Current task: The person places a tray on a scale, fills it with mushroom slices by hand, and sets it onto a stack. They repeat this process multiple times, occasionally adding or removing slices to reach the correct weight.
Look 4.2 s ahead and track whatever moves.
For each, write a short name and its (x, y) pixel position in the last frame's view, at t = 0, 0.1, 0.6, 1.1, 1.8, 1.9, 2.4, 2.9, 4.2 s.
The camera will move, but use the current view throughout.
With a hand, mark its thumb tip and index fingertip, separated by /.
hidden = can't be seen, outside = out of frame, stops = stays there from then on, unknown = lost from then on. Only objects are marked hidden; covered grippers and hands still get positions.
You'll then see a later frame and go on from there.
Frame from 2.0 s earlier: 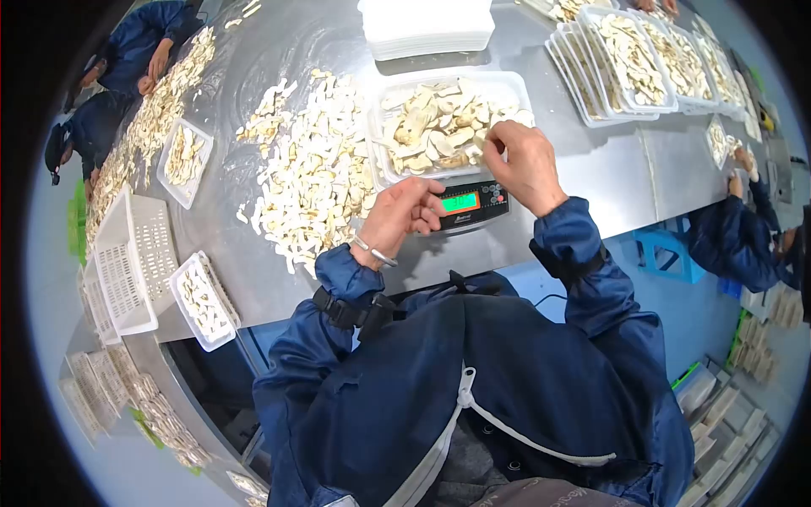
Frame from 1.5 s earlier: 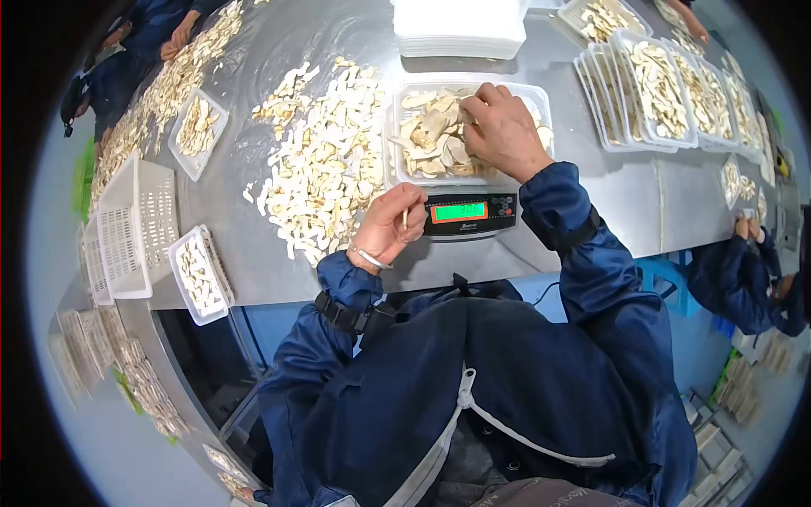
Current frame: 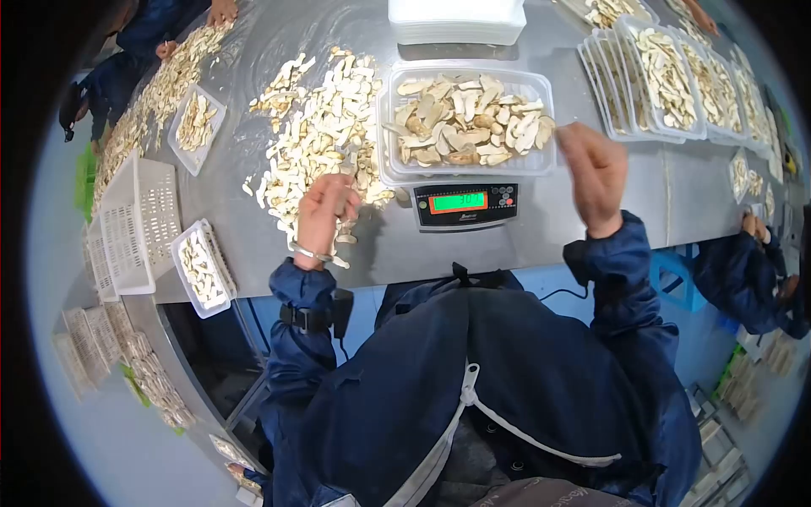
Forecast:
left hand: (339, 180)/(350, 178) (308, 173)/(297, 162) (342, 239)/(357, 255) (341, 253)/(356, 275) (453, 127)/(455, 119) (461, 127)/(463, 118) (468, 130)/(464, 117) (451, 143)/(446, 136) (311, 112)/(306, 114)
right hand: (557, 133)/(563, 156) (596, 135)/(595, 158) (341, 299)/(340, 289) (338, 309)/(349, 303) (594, 230)/(595, 243) (602, 223)/(606, 246) (615, 204)/(627, 233) (618, 195)/(634, 222) (556, 276)/(563, 313)

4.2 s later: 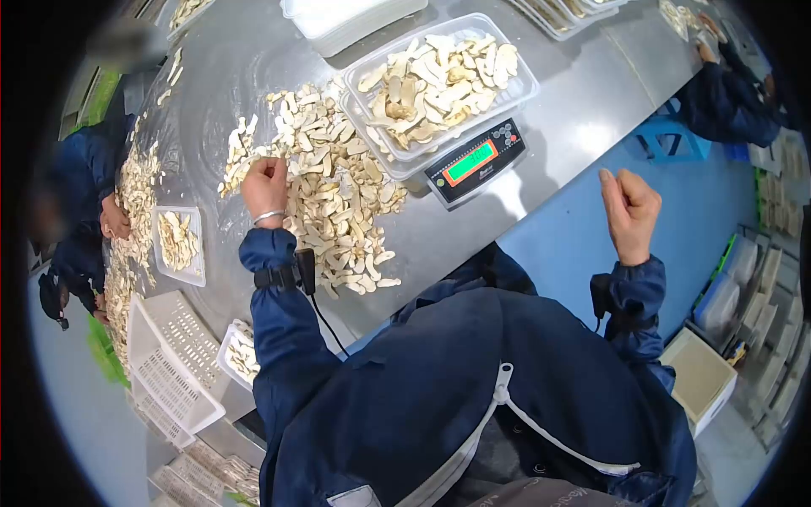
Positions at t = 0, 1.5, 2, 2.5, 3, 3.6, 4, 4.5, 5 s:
nested clear trays filled with mushroom slices: (438, 89) (438, 89) (438, 89) (438, 89) (438, 89) (438, 89) (434, 89) (496, 82) (573, 73)
left hand: (282, 159)/(279, 164) (355, 164)/(320, 154) (436, 116)/(387, 77) (443, 113)/(410, 69) (371, 120)/(334, 100) (366, 156)/(347, 145) (378, 147)/(357, 130) (419, 121)/(408, 95) (504, 63)/(487, 48)
right hand: (603, 171)/(627, 200) (567, 71)/(565, 51) (505, 95)/(498, 47) (504, 112)/(491, 65) (547, 70)/(540, 55) (521, 72)/(508, 71) (511, 78)/(503, 81) (574, 104)/(572, 104) (621, 126)/(624, 127)

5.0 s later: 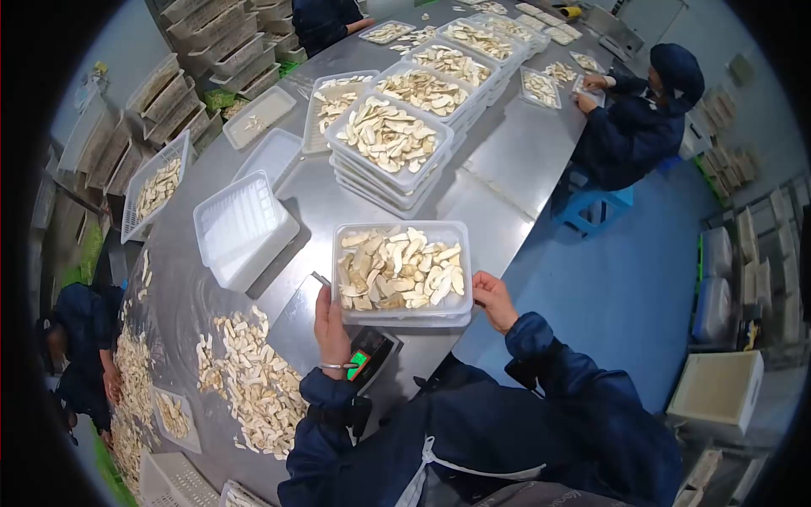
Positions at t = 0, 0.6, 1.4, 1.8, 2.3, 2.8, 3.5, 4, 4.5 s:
nested clear trays filled with mushroom slices: (402, 270) (370, 245) (534, 234) (602, 145) (594, 80) (525, 26) (491, 31) stops
left hand: (332, 302)/(326, 284) (297, 345)/(281, 328) (379, 318)/(373, 296) (439, 287)/(418, 273) (446, 278)/(422, 267) (465, 249)/(440, 246) (465, 241)/(437, 245) (475, 236)/(450, 237) (468, 396)/(456, 392)
right hand: (468, 291)/(470, 290) (426, 270)/(427, 270) (569, 282)/(566, 282) (630, 190)/(629, 194) (617, 117)/(616, 118) (548, 47)/(548, 48) (523, 46)/(518, 52) (538, 51)/(531, 49) (410, 245)/(402, 242)

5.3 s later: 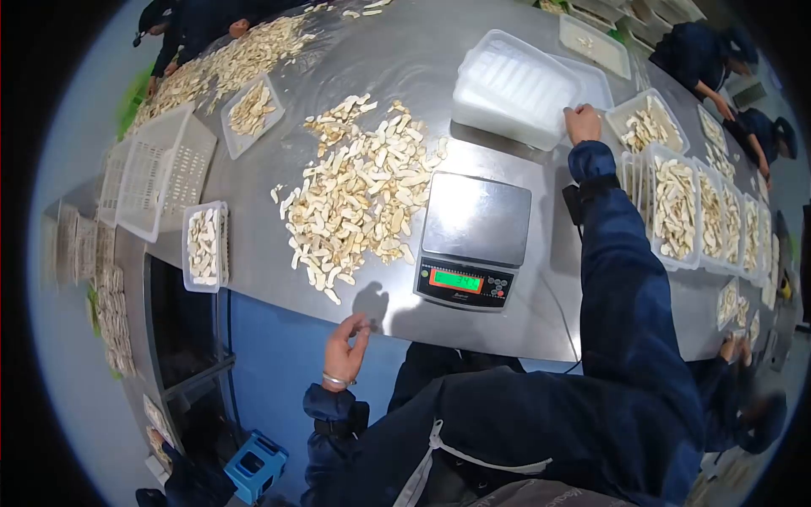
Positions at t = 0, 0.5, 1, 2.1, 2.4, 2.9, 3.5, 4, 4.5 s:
clear ribbed plastic tray: (520, 82) (487, 186) (478, 216) (481, 212) (473, 229) (483, 223) stops
clear plastic tray: (585, 84) (585, 84) (570, 81) (588, 45) (513, 151) (491, 200) stops
left hand: (367, 330)/(363, 315) (409, 283)/(401, 230) (440, 294)/(454, 266) (435, 280)/(442, 267) (440, 275)/(443, 260) (383, 323)/(386, 308) (362, 334)/(363, 324) (364, 337)/(364, 328) (354, 326)/(356, 322)
right hand: (566, 106)/(576, 114) (529, 127)/(527, 122) (584, 104)/(584, 90) (589, 47)/(596, 49) (526, 201)/(523, 199) (502, 277)/(507, 259) (506, 279)/(520, 260) (505, 279)/(520, 259) (466, 324)/(461, 316)

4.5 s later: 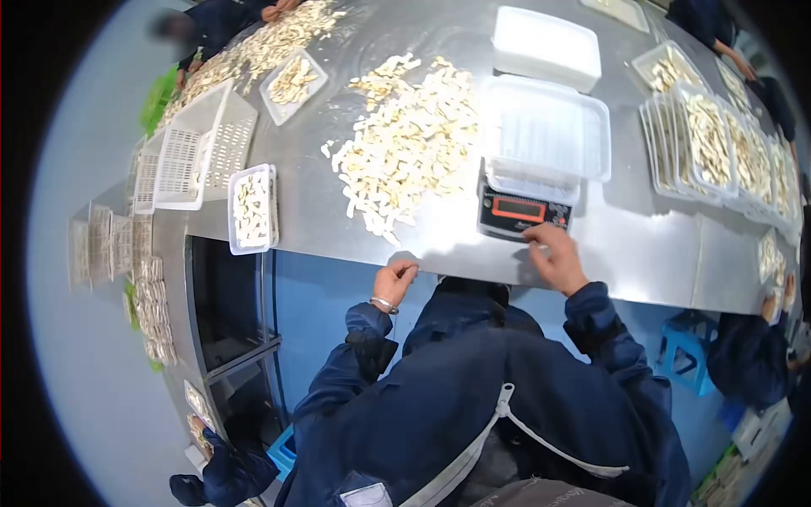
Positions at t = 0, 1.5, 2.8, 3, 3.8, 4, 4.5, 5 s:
clear tray for white slices: (252, 209) (252, 209) (252, 209) (252, 209) (252, 209) (259, 213) (262, 211) (334, 168)
pile of mushroom slices: (405, 139) (418, 131) (436, 149) (440, 148) (444, 135) stops
left hand: (414, 270)/(416, 267) (419, 166)/(433, 150) (379, 85)/(369, 68) (389, 103)/(393, 94) (294, 190)/(286, 176) (236, 243)/(224, 246) (242, 249)/(247, 248) (262, 197)/(266, 196)
right hand: (535, 245)/(530, 236) (423, 212)/(427, 210) (437, 207)/(447, 178) (438, 206)/(446, 179) (417, 191)/(410, 167) (419, 203)/(413, 183) (381, 221)/(376, 208) (418, 192)/(416, 175)

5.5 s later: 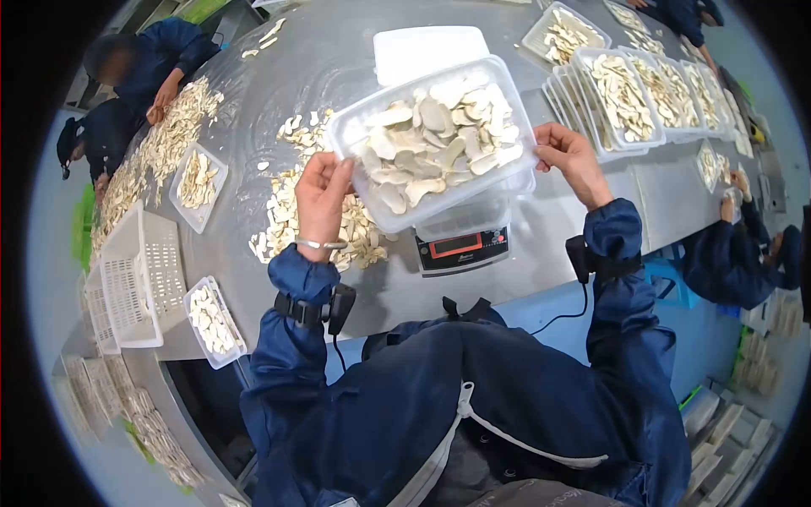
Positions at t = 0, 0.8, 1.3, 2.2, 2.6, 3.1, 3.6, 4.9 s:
clear ribbed plastic tray: (459, 209) (459, 209) (459, 209) (529, 146) (462, 150) (448, 169) stops
clear plastic tray: (463, 171) (463, 171) (454, 158) (393, 186) (432, 180) (445, 183) stops
clear tray for white slices: (432, 143) (464, 132) (433, 60) stops
pile of mushroom slices: (310, 209) (310, 209) (310, 209) (310, 209) (310, 209) (310, 209) (303, 204) (297, 194)
left hand: (348, 163)/(347, 162) (373, 173)/(354, 147) (394, 189)/(390, 179) (334, 224)/(331, 209) (391, 205)/(387, 196) (278, 248)/(264, 240) (279, 254)/(273, 238) (286, 255)/(284, 226)
right hand: (536, 148)/(529, 139) (539, 119)/(546, 113) (509, 56)/(507, 63) (577, 132)/(577, 119) (489, 104)/(479, 91) (378, 208)/(360, 196) (336, 237)/(329, 212) (295, 248)/(276, 225)

